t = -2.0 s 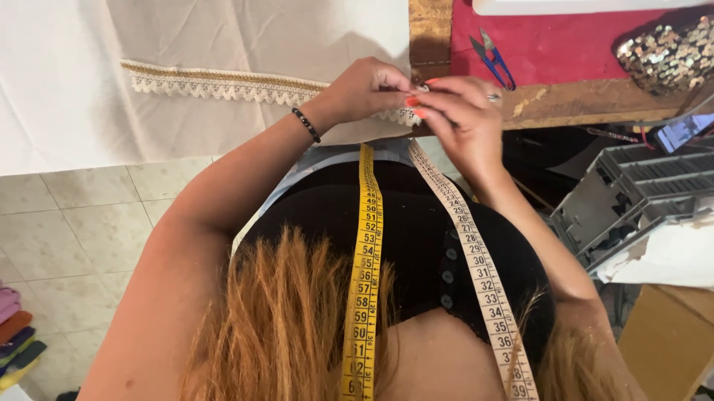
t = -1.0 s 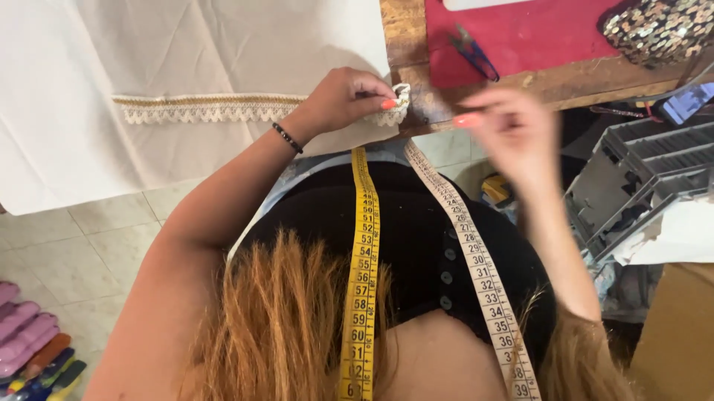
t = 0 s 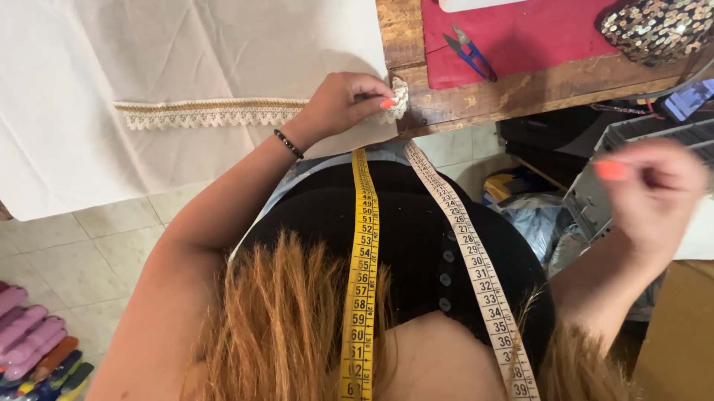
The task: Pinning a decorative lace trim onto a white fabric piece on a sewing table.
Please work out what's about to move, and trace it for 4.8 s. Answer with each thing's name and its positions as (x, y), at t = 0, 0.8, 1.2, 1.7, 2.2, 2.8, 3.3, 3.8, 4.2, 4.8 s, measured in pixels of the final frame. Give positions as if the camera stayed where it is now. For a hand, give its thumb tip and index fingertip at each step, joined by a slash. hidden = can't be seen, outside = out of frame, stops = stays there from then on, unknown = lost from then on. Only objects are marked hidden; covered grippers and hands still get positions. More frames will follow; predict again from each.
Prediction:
white and gold lace trim: (270, 110) (279, 112) (279, 115) stops
left hand: (390, 105)/(393, 106) (389, 108)/(387, 115) (380, 98)/(378, 117) (391, 98)/(402, 90) (399, 100)/(423, 85) (403, 96)/(421, 86) (406, 108)/(434, 97) (406, 114)/(428, 103) (425, 90)/(438, 67) (420, 90)/(432, 70)
right hand: (600, 168)/(606, 165) (442, 87)/(444, 88) (447, 94)/(451, 101) (437, 119)/(446, 113) (426, 127)/(436, 89) (448, 94)/(447, 97) (448, 83)/(457, 93) (443, 85)/(457, 95) (440, 95)/(445, 97) (437, 91)/(433, 87)

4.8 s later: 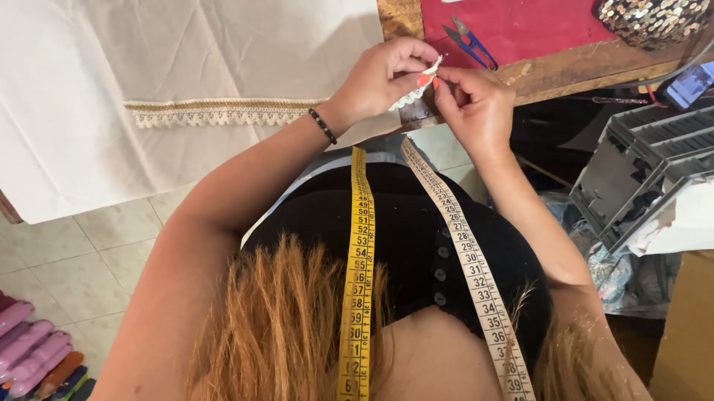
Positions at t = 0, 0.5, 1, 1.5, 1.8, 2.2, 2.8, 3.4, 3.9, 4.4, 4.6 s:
sewing needle with thread: (437, 71) (429, 73) (428, 74) (426, 71) (486, 59) hidden hidden hidden hidden hidden hidden
left hand: (425, 80)/(436, 59) (414, 82)/(427, 59) (408, 83)/(425, 54) (416, 91)/(433, 61) (425, 81)/(438, 73) (445, 69)/(462, 59) (395, 71)/(419, 59) (360, 91)/(377, 61) (358, 136)/(371, 97) (351, 127)/(358, 101) (357, 103)/(353, 88)
right hand: (442, 80)/(438, 75) (430, 83)/(429, 76) (434, 79)/(432, 80) (435, 70)/(434, 70) (496, 75)/(500, 56) outside (407, 110)/(419, 106) (441, 88)/(450, 85) (452, 68)/(451, 73) (499, 131)/(500, 124) (440, 95)/(432, 74)

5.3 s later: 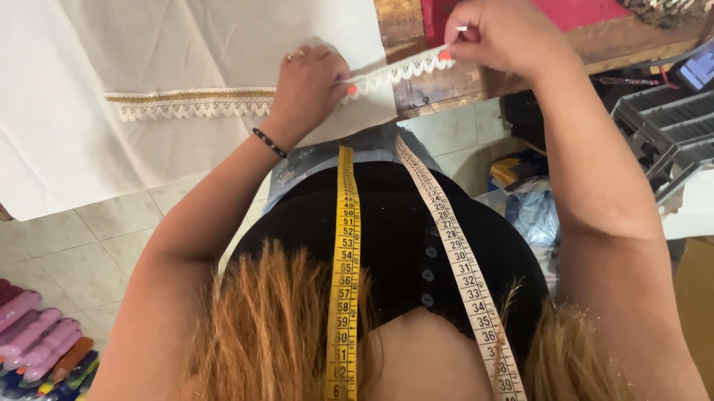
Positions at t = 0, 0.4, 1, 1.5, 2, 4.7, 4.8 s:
left hand: (342, 81)/(337, 89) (347, 91)/(341, 74) (471, 105)/(479, 76) (488, 124)/(496, 70) (475, 113)/(484, 65) unknown
right hand: (448, 53)/(447, 51) (556, 48)/(561, 40) (514, 58)/(523, 65) (518, 70)/(526, 55) (500, 55)/(504, 47) (376, 48)/(375, 49) (386, 53)/(385, 54)

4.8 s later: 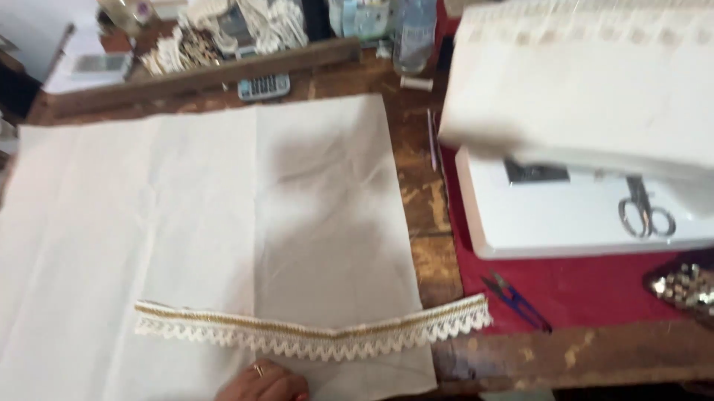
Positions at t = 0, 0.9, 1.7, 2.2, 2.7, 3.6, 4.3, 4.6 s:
sewing needle with thread: hidden (359, 263) (355, 256) (346, 255) (350, 246) (348, 255) (337, 261) (336, 263)
left hand: (306, 382)/(300, 393) (328, 276)/(345, 269) (324, 268)/(340, 258) (325, 268)/(342, 262) (327, 275)/(332, 262) (320, 264)/(334, 257) stops
right hand: (420, 315)/(418, 315) (372, 264)/(373, 244) (373, 246)/(378, 238) (356, 256)/(363, 248) (368, 249)/(366, 239) (355, 263)/(356, 247) (343, 268)/(343, 255) (343, 268)/(343, 257)

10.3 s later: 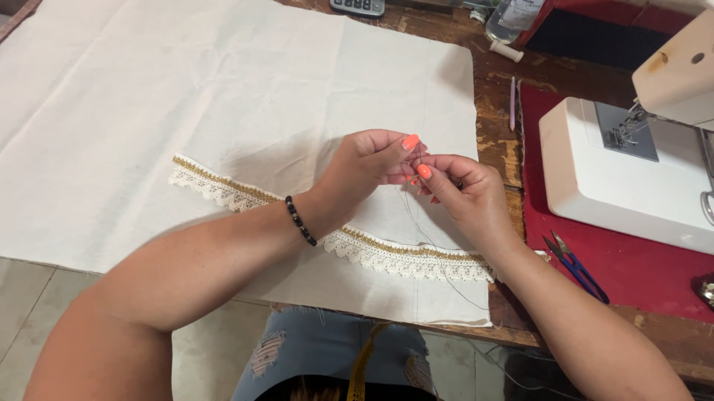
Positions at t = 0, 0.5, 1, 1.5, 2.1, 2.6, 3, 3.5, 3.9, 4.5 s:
sewing needle with thread: (421, 158) (421, 157) (419, 158) (420, 158) (419, 159) (419, 158) (419, 159) (413, 166) (612, 269) (646, 276)
left hand: (414, 139)/(423, 149) (416, 138)/(425, 149) (418, 142)/(428, 151) (414, 141)/(424, 151) (415, 140)/(424, 151) (418, 140)/(427, 150) (421, 143)/(428, 148) (421, 138)/(418, 144) (422, 219)/(398, 239) (425, 303)/(421, 306)
right hand: (421, 171)/(419, 165) (422, 170)/(418, 163) (420, 172)/(417, 165) (422, 171)/(419, 164) (420, 171)/(417, 166) (420, 171)/(418, 165) (420, 171)/(418, 165) (424, 180)/(414, 173) (625, 272)/(627, 265) (671, 274)/(682, 283)

